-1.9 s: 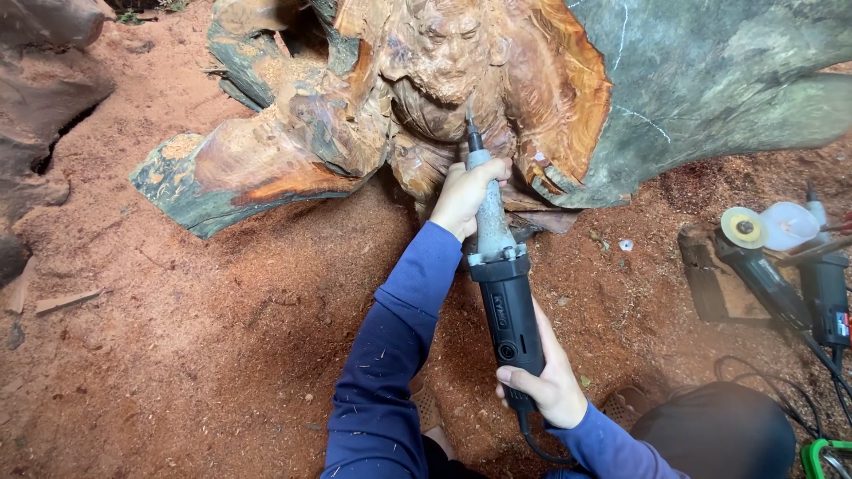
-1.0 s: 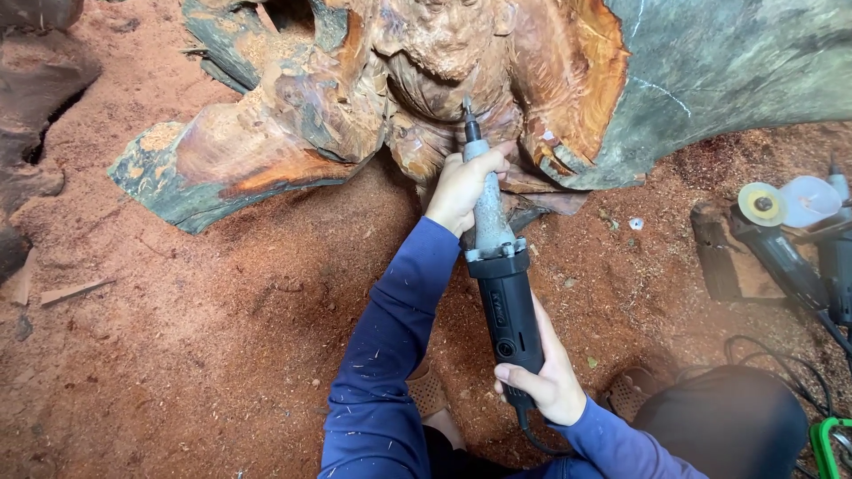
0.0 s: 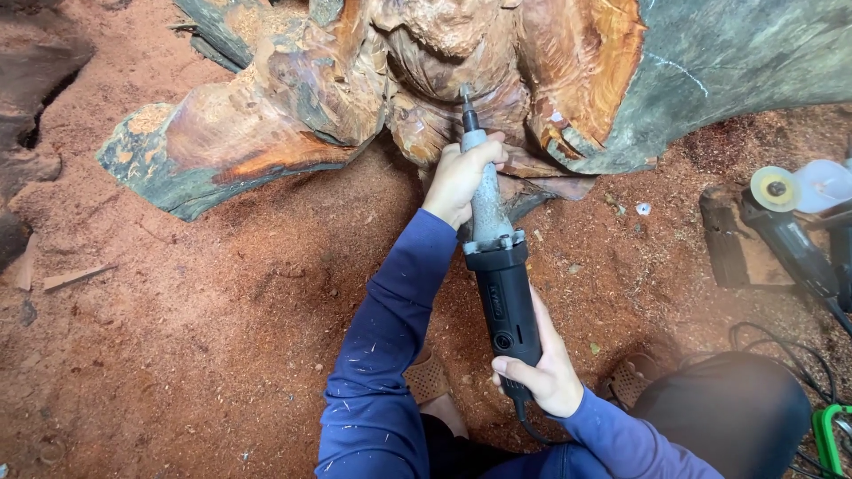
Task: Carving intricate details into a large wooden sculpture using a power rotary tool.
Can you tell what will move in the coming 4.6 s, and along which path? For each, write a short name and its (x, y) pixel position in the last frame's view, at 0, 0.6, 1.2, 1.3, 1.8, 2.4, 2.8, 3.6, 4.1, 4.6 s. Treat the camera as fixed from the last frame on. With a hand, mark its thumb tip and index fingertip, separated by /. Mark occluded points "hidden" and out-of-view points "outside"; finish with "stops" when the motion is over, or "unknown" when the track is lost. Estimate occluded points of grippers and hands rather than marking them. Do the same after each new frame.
black and silver rotary die grinder: (498, 258) (495, 258) (492, 259) (491, 258) (490, 258) (488, 260) (543, 257) (588, 202) (588, 205) (583, 212)
left hand: (498, 155)/(504, 140) (494, 154)/(492, 145) (489, 155)/(482, 152) (488, 154)/(484, 153) (486, 153)/(476, 154) (483, 164)/(484, 147) (533, 146)/(543, 138) (557, 80)/(575, 67) (558, 83)/(575, 71) (556, 95)/(575, 83)
right hand: (504, 366)/(521, 279) (500, 367)/(519, 278) (500, 368)/(518, 278) (499, 368)/(517, 278) (498, 365)/(514, 277) (498, 368)/(513, 279) (568, 374)/(597, 291) (626, 326)/(647, 242) (623, 328)/(647, 244) (621, 335)/(643, 252)

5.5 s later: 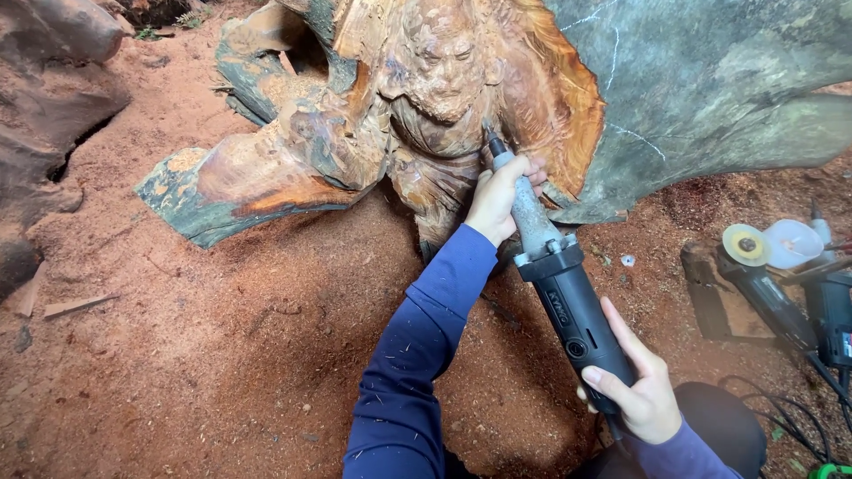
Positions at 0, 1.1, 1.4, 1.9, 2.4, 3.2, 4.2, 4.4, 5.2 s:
black and silver rotary die grinder: (551, 263) (539, 278) (536, 279) (528, 285) (487, 267) (478, 266) (490, 268) (495, 268) (513, 269)
left hand: (528, 164)/(540, 159) (517, 183)/(520, 185) (514, 185)/(517, 184) (500, 198)/(512, 190) (465, 190)/(482, 177) (462, 183)/(477, 172) (467, 186)/(480, 177) (469, 186)/(485, 177) (479, 188)/(495, 176)
right hand: (590, 379)/(604, 302) (573, 389)/(589, 312) (571, 389)/(587, 313) (571, 393)/(580, 316) (519, 372)/(527, 284) (501, 368)/(515, 282) (522, 374)/(530, 287) (529, 376)/(535, 289) (560, 383)/(556, 292)

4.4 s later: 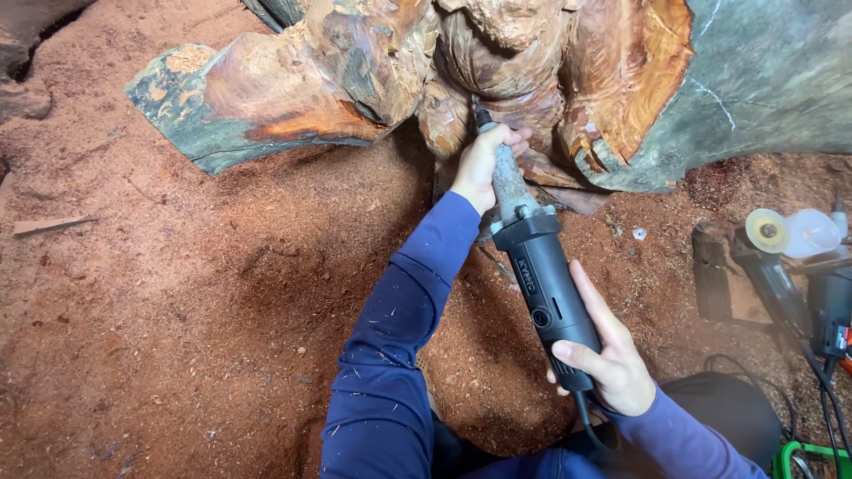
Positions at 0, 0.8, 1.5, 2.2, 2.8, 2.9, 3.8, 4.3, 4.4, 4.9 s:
black and silver rotary die grinder: (528, 234) (550, 238) (564, 239) (573, 238) (580, 240) (582, 240) (587, 240) (562, 239) stops
left hand: (509, 138)/(525, 130) (523, 141)/(539, 130) (529, 139)/(544, 128) (534, 134)/(547, 125) (540, 130)/(547, 128) (543, 130)/(548, 131) (552, 127)/(557, 131) (555, 125)/(562, 129) (559, 127)/(562, 135) (553, 129)/(559, 137)
right hand: (560, 354)/(574, 263) (591, 365)/(597, 268) (616, 363)/(615, 267) (630, 363)/(624, 266) (639, 366)/(631, 270) (640, 368)/(633, 271) (644, 370)/(640, 269) (579, 363)/(603, 275) stops

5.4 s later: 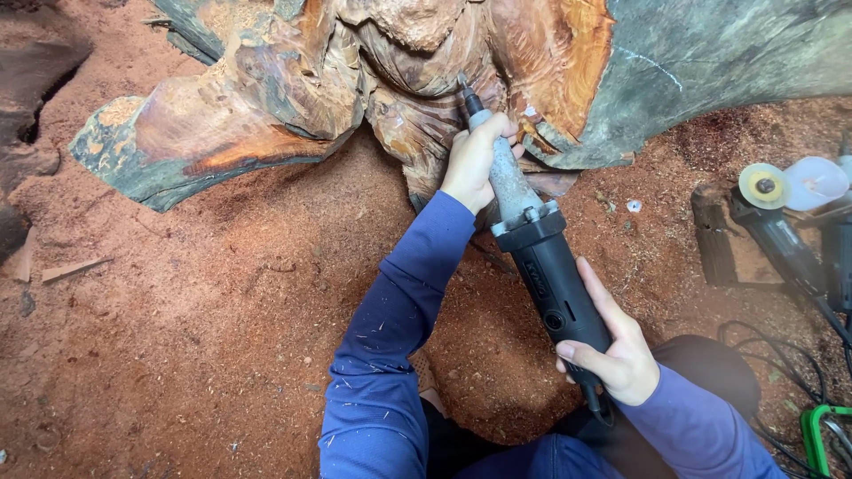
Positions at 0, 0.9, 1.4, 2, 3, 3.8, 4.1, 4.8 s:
black and silver rotary die grinder: (532, 233) (606, 207) (608, 177) (618, 170) (631, 170) (641, 171) (658, 196) (582, 243)
left hand: (505, 124)/(513, 125) (518, 124)/(539, 97) (506, 98)/(515, 82) (512, 90)/(526, 73) (518, 86)/(532, 70) (525, 82)/(543, 67) (557, 92)/(563, 80) (533, 110)/(547, 97)
right hand: (567, 355)/(580, 262) (734, 330)/(718, 226) (741, 292)/(714, 195) (762, 284)/(732, 183) (783, 282)/(754, 176) (801, 286)/(770, 177) (801, 340)/(794, 219) (657, 382)/(616, 293)

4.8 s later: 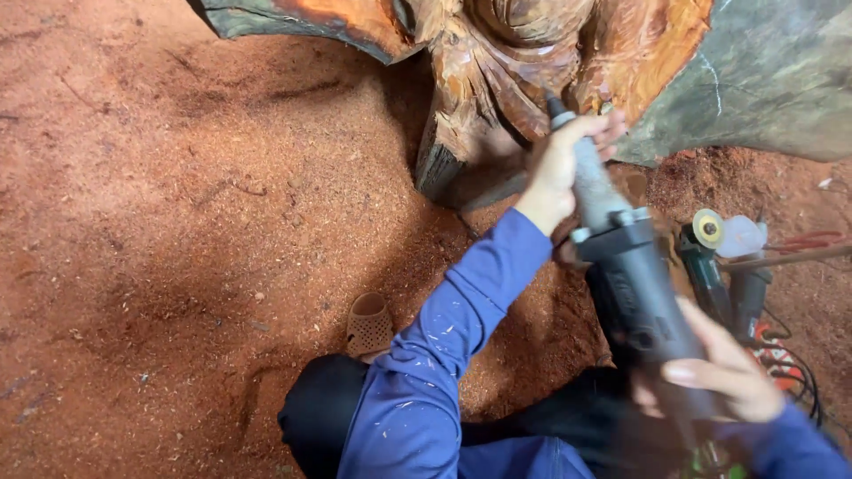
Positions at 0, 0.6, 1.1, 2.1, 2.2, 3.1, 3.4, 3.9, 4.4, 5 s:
black and silver rotary die grinder: (618, 250) (491, 199) (488, 195) (495, 201) (498, 203) (481, 191) (481, 190) (489, 194) (500, 199) (506, 205)
left hand: (603, 123)/(611, 118) (491, 101)/(507, 101) (503, 97)/(514, 102) (511, 108)/(521, 107) (515, 110)/(523, 108) (493, 92)/(508, 98) (494, 93)/(498, 103) (503, 99)/(506, 102) (513, 101)/(523, 103) (516, 106)/(534, 96)
right hand: (672, 379)/(639, 300) (496, 290)/(496, 253) (484, 284)/(488, 246) (488, 290)/(490, 252) (491, 292)/(493, 253) (474, 288)/(479, 245) (474, 285)/(479, 244) (485, 289)/(489, 244) (497, 299)/(498, 260) (506, 303)/(504, 260)

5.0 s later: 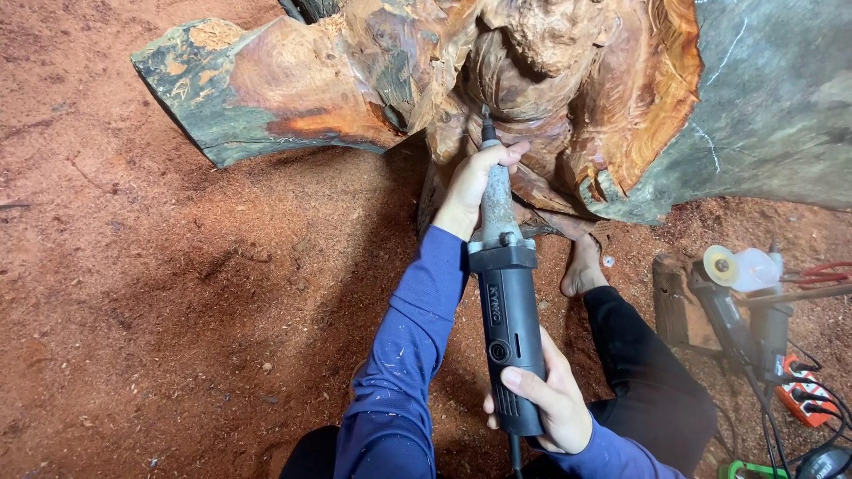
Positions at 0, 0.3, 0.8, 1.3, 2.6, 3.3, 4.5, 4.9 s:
black and silver rotary die grinder: (503, 263) (507, 265) (511, 269) (517, 272) (557, 260) (561, 261) (577, 273) (580, 274)
left hand: (510, 160)/(528, 145) (515, 161)/(530, 146) (520, 163)/(536, 145) (526, 165)/(540, 148) (526, 164)/(538, 154) (534, 167)/(543, 155) (553, 170)/(554, 176) (559, 171)/(565, 169)
right hand: (507, 376)/(504, 321) (510, 379)/(507, 326) (517, 384)/(514, 329) (525, 389)/(519, 337) (599, 371)/(608, 302) (606, 376)/(615, 307) (616, 395)/(628, 322) (620, 396)/(634, 324)

